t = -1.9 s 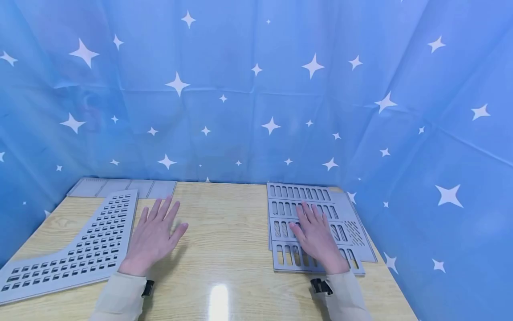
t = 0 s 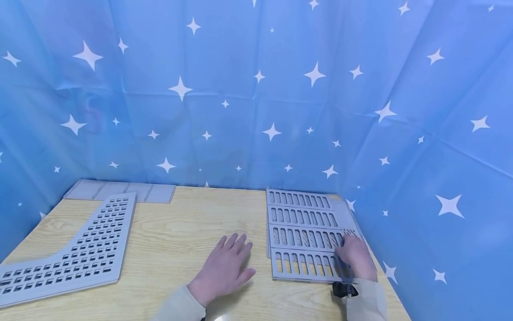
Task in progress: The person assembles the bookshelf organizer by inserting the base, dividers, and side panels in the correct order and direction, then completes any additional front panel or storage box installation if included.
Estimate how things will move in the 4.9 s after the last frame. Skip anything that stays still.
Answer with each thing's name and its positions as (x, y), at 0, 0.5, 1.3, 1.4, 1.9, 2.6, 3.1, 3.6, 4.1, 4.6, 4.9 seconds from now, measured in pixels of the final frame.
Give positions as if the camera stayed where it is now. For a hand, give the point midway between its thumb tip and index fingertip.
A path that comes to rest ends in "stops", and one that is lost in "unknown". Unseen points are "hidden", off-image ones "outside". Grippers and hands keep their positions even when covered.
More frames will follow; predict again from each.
gray slotted base panel: (307, 228) (307, 228) (292, 228) (287, 227) (260, 233) (236, 237) (228, 243) (226, 243) (219, 246) (222, 245) (223, 245)
gray vented back panel: (343, 217) (343, 217) (343, 217) (343, 217) (343, 217) (343, 217) (343, 217) (343, 217) (310, 227) stops
left hand: (258, 256) (258, 259) (238, 242) (234, 239) (218, 234) (203, 243) (197, 246) (192, 256) (183, 252) (186, 248) (190, 248)
right hand: (347, 248) (349, 245) (337, 245) (332, 244) (308, 248) (284, 253) (274, 243) (275, 246) (284, 252) (285, 248) (278, 254)

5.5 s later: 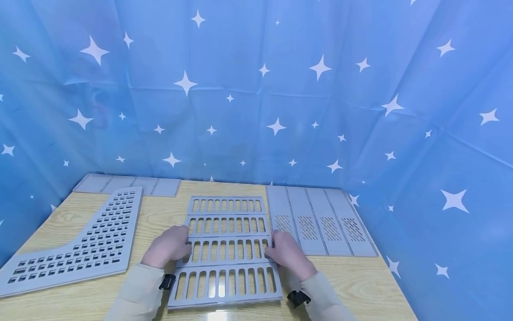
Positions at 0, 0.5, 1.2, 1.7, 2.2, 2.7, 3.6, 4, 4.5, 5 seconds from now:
gray slotted base panel: (228, 239) (239, 241) (239, 241) (239, 241) (239, 241) (238, 241) (254, 259) (253, 263) stops
gray L-shaped perforated divider: (94, 242) (94, 242) (94, 242) (94, 242) (96, 240) (97, 234) (159, 205) (184, 189) stops
left hand: (195, 242) (205, 234) (166, 219) (125, 223) (115, 225) (113, 216) (168, 187) (189, 180) (194, 176) (194, 182)
right hand: (276, 251) (287, 252) (289, 244) (287, 239) (286, 238) (283, 233) (301, 246) (301, 251) (301, 253) (296, 239)

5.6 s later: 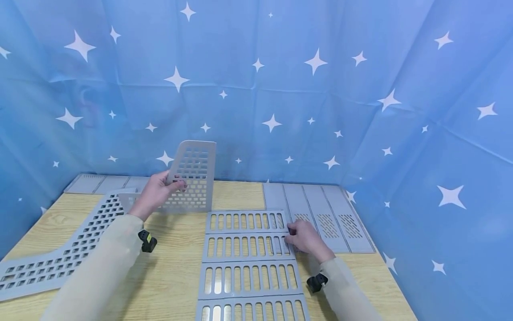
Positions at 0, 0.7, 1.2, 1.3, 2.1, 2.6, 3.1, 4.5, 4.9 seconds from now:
gray slotted base panel: (248, 262) (248, 262) (248, 262) (248, 262) (240, 260) (240, 260) (238, 259) (239, 257) (239, 249)
gray L-shaped perforated divider: (181, 188) (192, 190) (193, 190) (194, 190) (237, 188) (235, 186) (253, 186) (258, 178) (258, 178)
left hand: (190, 181) (190, 187) (158, 195) (160, 196) (200, 196) (190, 195) (206, 197) unknown
right hand: (292, 232) (291, 232) (290, 233) (290, 233) (289, 241) (287, 239) (284, 236) (289, 249) (288, 242)

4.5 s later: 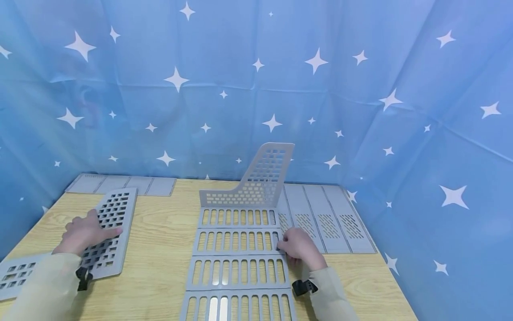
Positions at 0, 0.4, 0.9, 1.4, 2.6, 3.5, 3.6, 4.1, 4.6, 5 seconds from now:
gray L-shaped perforated divider: hidden (88, 239) (143, 205) (169, 193) (173, 195) (182, 198) (182, 198) (185, 200) (200, 201) (214, 202)
right hand: (289, 249) (289, 242) (287, 241) (286, 241) (287, 241) (287, 241) (286, 240) (284, 231) stops

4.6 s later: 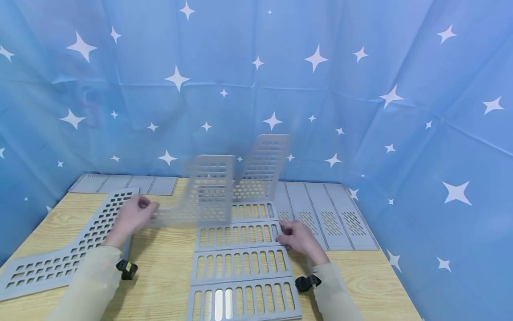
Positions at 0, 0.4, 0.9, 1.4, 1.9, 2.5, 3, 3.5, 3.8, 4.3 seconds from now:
gray slotted base panel: (240, 249) (238, 251) (238, 248) (238, 247) (238, 247) (234, 241) (240, 234) stops
gray L-shaped perforated divider: (202, 200) (221, 198) (226, 200) (258, 200) (263, 197) (261, 190) (266, 182) stops
gray L-shaped perforated divider: (88, 243) (88, 243) (88, 243) (88, 243) (88, 243) (88, 243) (88, 243) (92, 244) (93, 242) (116, 217)
left hand: (160, 203) (170, 204) (175, 204) (199, 207) (208, 213) (210, 203) (171, 204) (111, 232) (108, 226) (134, 198)

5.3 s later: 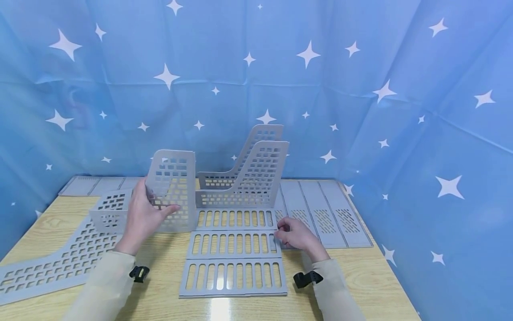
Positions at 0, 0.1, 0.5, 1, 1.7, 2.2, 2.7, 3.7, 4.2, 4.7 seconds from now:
gray L-shaped perforated divider: (163, 202) (161, 203) (163, 204) (173, 206) (176, 206) (198, 207) (231, 208) (253, 207) stops
left hand: (171, 195) (170, 199) (173, 198) (170, 194) (134, 205) (159, 209) (186, 212) (212, 214) (163, 210) (106, 238)

